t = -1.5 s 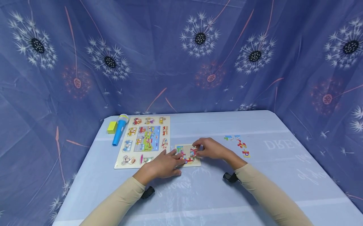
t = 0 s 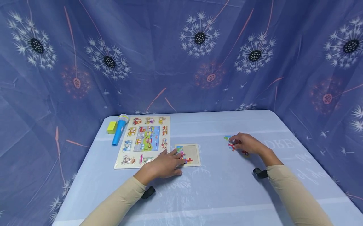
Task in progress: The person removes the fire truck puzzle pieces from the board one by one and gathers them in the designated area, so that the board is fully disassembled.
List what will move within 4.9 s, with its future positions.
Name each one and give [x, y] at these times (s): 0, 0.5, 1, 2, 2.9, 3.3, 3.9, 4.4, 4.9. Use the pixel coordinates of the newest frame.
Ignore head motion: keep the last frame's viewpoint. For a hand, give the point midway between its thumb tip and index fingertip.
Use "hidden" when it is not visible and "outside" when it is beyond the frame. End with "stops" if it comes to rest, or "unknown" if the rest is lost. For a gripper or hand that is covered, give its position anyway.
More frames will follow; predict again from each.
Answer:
red puzzle piece with wheel: [189, 161] [189, 161] [189, 161] [187, 161] [187, 161] [188, 160] [213, 160] [235, 155] [235, 155]
left hand: [184, 169] [184, 168] [183, 167] [181, 157] unknown
right hand: [233, 145] [213, 149] [193, 159] [189, 164] [190, 165] [190, 163] [215, 161] [238, 158] [238, 158]

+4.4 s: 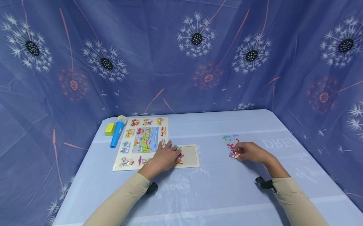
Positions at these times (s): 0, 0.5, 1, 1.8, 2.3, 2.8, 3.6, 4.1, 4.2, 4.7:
left hand: [180, 157] [180, 157] [180, 158] [179, 165] [180, 170] stops
right hand: [237, 157] [237, 157] [234, 149] [197, 145] [180, 151] stops

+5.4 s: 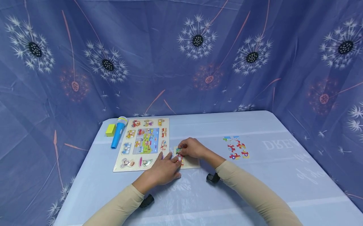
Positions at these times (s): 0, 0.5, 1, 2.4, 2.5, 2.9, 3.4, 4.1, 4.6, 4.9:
green and blue corner puzzle piece: [179, 151] [181, 150] [192, 145] [220, 140] stops
pink and white puzzle piece: [180, 157] [180, 157] [180, 157] [180, 157] [180, 157] [180, 157] [180, 156] [180, 156] [182, 156] [189, 154]
left hand: [180, 171] [180, 172] [180, 172] [180, 171] [180, 170] [181, 157] stops
right hand: [179, 152] [181, 150] [193, 144] [219, 138] [215, 138] [193, 149] [182, 159] [182, 159] [183, 159] [190, 156]

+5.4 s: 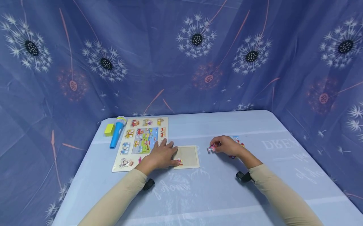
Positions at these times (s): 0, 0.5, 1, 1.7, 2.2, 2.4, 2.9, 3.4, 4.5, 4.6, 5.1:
pink and white puzzle piece: [212, 149] [222, 147] stops
red and cream corner puzzle piece: [179, 163] [179, 163] [179, 163] [179, 163] [179, 163] [179, 163] [179, 163] [179, 162] [182, 162] [185, 162] [212, 157]
right hand: [213, 150] [224, 148] [225, 148] [225, 145] [210, 144] [200, 149] [185, 160] [180, 164] [184, 163] [186, 163] [213, 158]

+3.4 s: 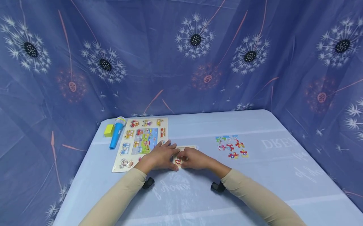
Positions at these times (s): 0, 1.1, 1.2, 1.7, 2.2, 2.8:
red and cream corner puzzle piece: [179, 162] [182, 161] [185, 161] [211, 157] [223, 156] [223, 155]
right hand: [180, 164] [184, 163] [186, 163] [212, 158] [225, 157] [225, 158]

